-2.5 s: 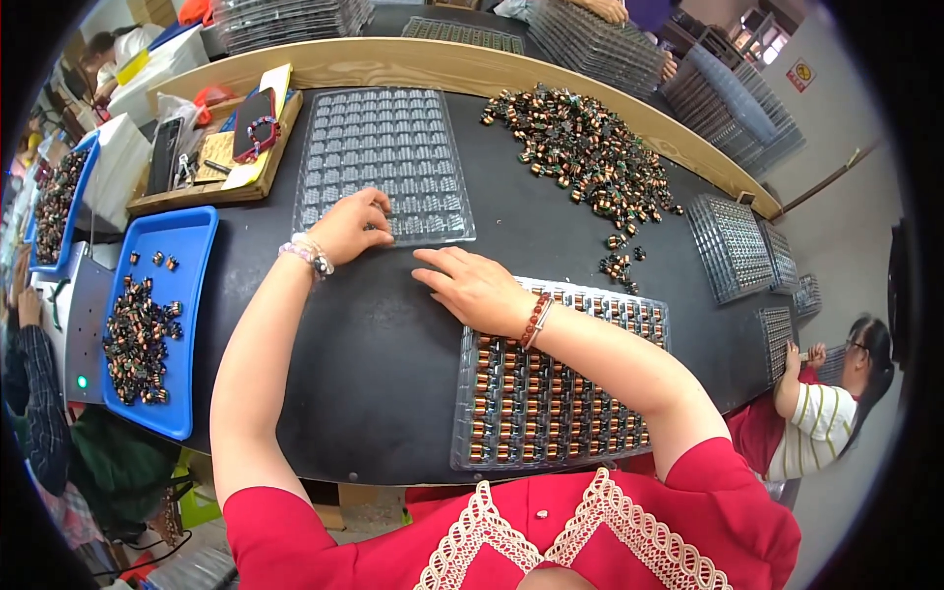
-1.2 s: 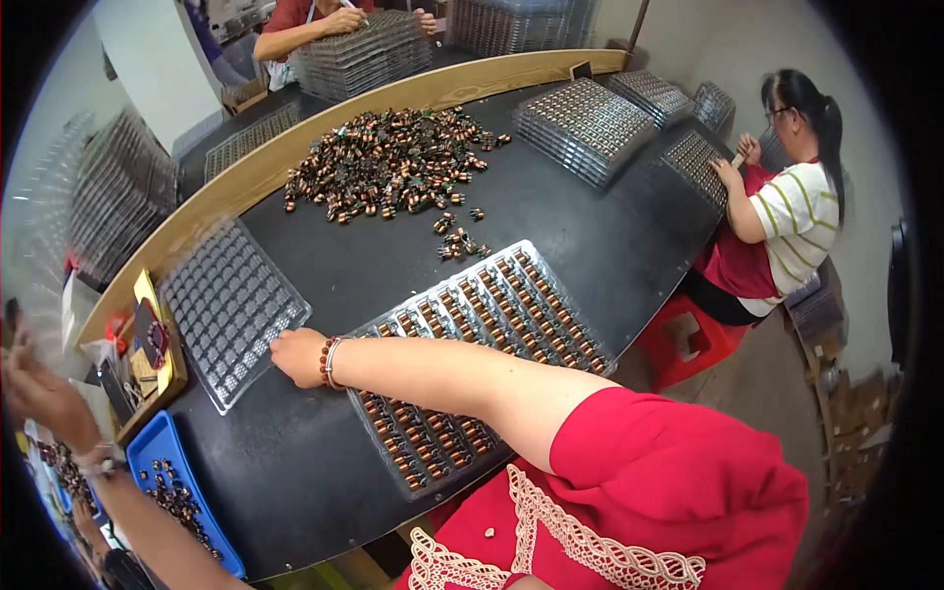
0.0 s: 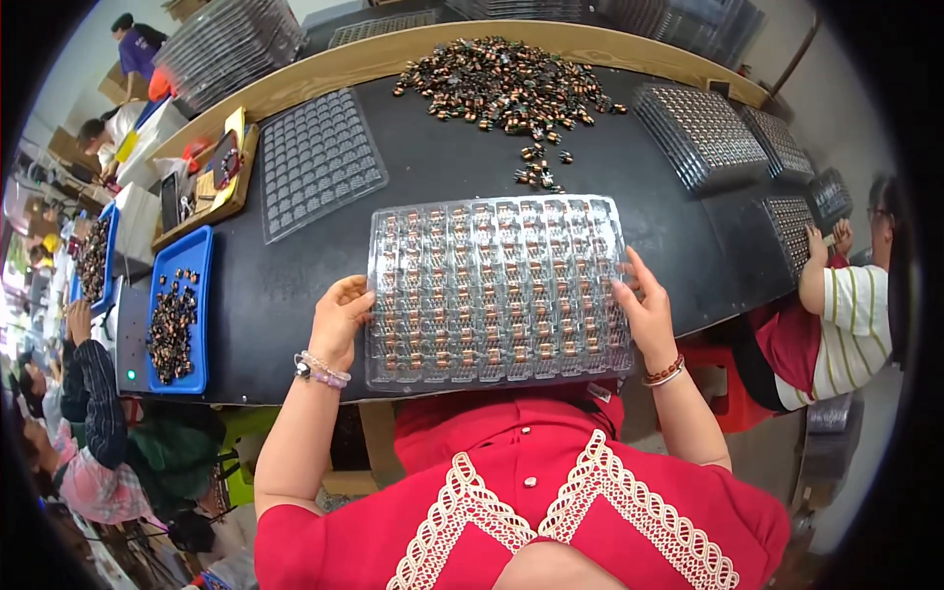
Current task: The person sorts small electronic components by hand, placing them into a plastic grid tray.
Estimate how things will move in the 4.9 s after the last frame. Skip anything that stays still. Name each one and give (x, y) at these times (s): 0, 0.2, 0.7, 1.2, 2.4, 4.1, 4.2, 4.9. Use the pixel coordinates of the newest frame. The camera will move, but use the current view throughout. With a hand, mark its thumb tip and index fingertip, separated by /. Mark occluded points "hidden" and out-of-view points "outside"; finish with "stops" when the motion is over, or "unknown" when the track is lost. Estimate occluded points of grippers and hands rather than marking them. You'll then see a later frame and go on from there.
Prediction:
clear grid tray filled with copper coils: (499, 298) (499, 298) (499, 298) (483, 298) (382, 328) (709, 131) (710, 130) (717, 121)
clear plastic grid tray: (496, 288) (497, 260) (321, 178) (309, 156) stops
left hand: (368, 293)/(365, 278) (359, 265)/(352, 241) (267, 230)/(240, 223) (340, 313)/(329, 287) (329, 429)/(334, 417) (661, 109)/(649, 108) (661, 110)/(648, 110) (427, 230)/(417, 201)
right hand: (614, 285)/(629, 246) (631, 254)/(635, 217) (626, 290)/(642, 263) (594, 341)/(595, 324) (405, 208)/(424, 214) (758, 130)/(761, 136) (763, 129)/(765, 134) (555, 301)/(547, 294)

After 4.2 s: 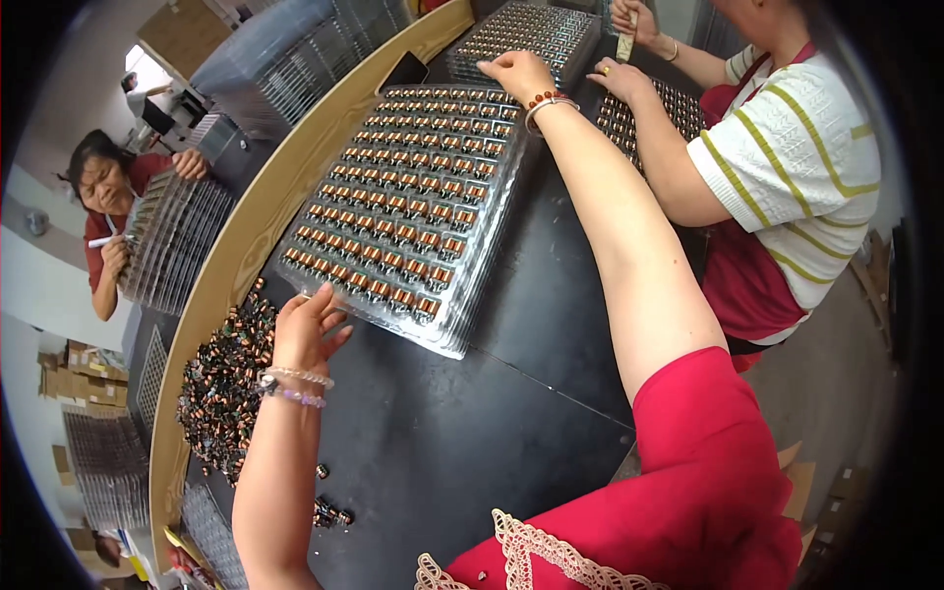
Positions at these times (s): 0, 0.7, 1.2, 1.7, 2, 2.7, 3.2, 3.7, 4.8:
clear plastic grid tray: (214, 538) (214, 538) (225, 554) outside (413, 569) (439, 557) stops
small copper coil component: hidden hidden hidden hidden hidden hidden (307, 545) (338, 565) hidden
small copper coil component: hidden hidden hidden hidden hidden (363, 483) (349, 510) stops
left hand: (329, 281)/(324, 290) (319, 581)/(294, 571) outside/(260, 586) outside outside/(331, 588) (329, 503)/(314, 484) (313, 545)/(304, 541) (342, 567)/(335, 566) (321, 492)/(315, 473)
right hand: (477, 68)/(489, 66) outside outside (484, 505)/(442, 482) (492, 514)/(471, 489) (370, 496)/(362, 480) (359, 523)/(347, 500) (362, 520)/(350, 499) (352, 508)/(346, 505)

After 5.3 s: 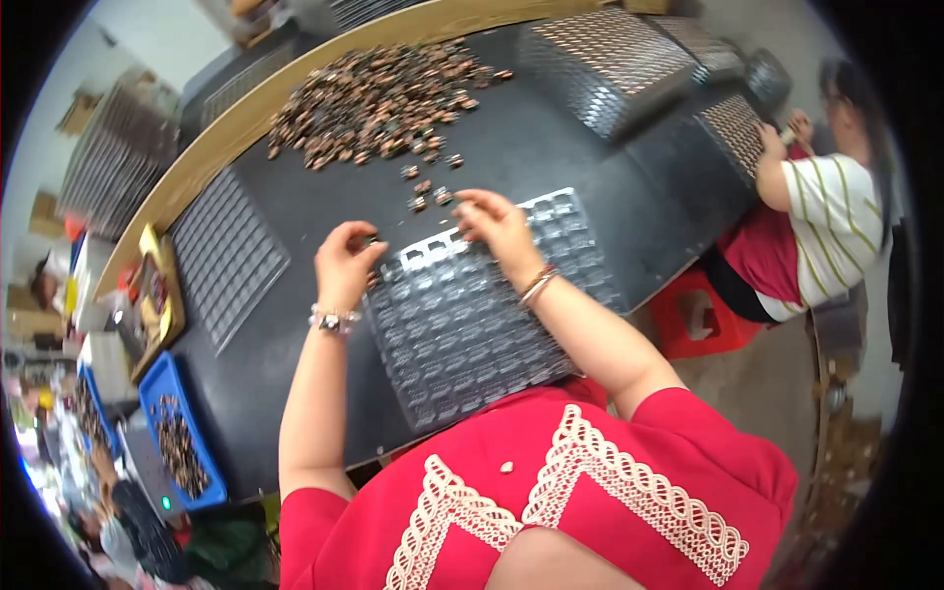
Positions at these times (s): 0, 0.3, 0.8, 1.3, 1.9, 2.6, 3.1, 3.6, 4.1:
small copper coil component: (372, 276) (397, 274) (394, 264) (392, 269) (391, 277) (389, 274) (378, 282) (383, 283) (376, 276)
small copper coil component: (462, 209) (453, 223) (454, 218) (475, 194) (481, 204) (475, 241) (466, 242) stops
small copper coil component: hidden (442, 201) (442, 201) (442, 201) (442, 201) (442, 201) (442, 201) (450, 207) (458, 245)
left hand: (381, 245)/(375, 232) (391, 278)/(389, 267) (390, 267)/(392, 263) (391, 269)/(393, 260) (389, 272)/(389, 272) (388, 272)/(388, 271) (387, 274)/(386, 271) (396, 272)/(390, 268) (407, 235)/(401, 219)
right hand: (463, 209)/(456, 197) (463, 214)/(455, 203) (465, 211)/(459, 205) (474, 198)/(475, 191) (492, 208)/(490, 201) (489, 247)/(489, 239) (470, 228)/(465, 222) (453, 221)/(442, 198) (469, 253)/(466, 244)

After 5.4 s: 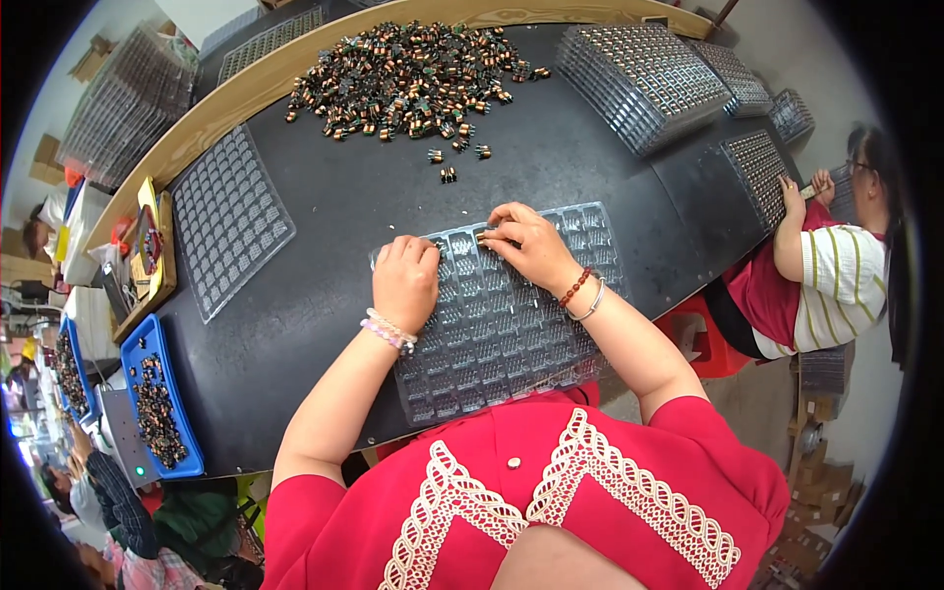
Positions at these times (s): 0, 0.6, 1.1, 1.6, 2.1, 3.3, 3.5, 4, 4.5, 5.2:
small copper coil component: (431, 245) (414, 254) stops
small copper coil component: (447, 174) (445, 174) (455, 216) (460, 236) (436, 249) stops
small copper coil component: (484, 150) (480, 152) (489, 182) (507, 223) (502, 236) (508, 233) (508, 233) (508, 233) (508, 233) hidden
small copper coil component: (435, 155) (435, 155) (435, 155) (435, 155) (421, 145) (394, 272) (392, 276) stops
handful of copper coil components: hidden hidden hidden hidden hidden hidden hidden (433, 119) (432, 128) (434, 184)
left hand: (436, 259)/(438, 253) (444, 178)/(433, 168) (448, 225)/(448, 217) (465, 247)/(461, 241) (425, 171)/(435, 162) (398, 284)/(393, 282) (395, 286)/(391, 286) (359, 183)/(344, 167) (419, 117)/(404, 109) (404, 196)/(402, 181)
right hand: (490, 243)/(491, 236) (490, 173)/(488, 158) (492, 189)/(485, 176) (500, 230)/(501, 212) (506, 243)/(502, 232) (525, 262)/(519, 255) (529, 264)/(524, 255) (512, 156)/(517, 112) (442, 150)/(442, 113) (476, 184)/(466, 169)

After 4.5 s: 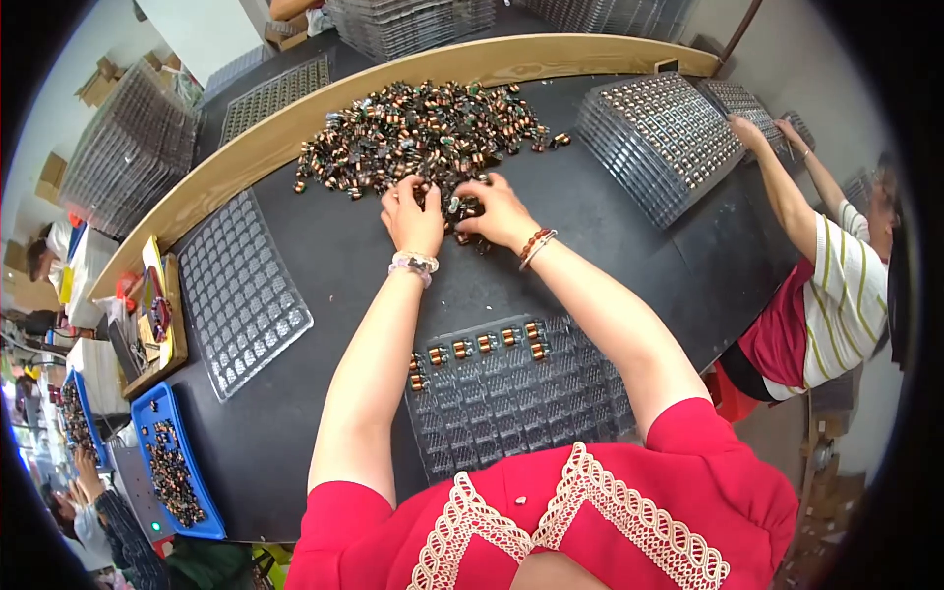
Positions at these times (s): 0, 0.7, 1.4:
handful of copper coil components: (451, 206) (457, 277) (470, 279)
left hand: (436, 193)/(421, 183) (425, 285)/(423, 270) (442, 379)/(448, 374)
right hand: (461, 229)/(460, 187) (500, 276)/(490, 259) (520, 329)/(514, 312)

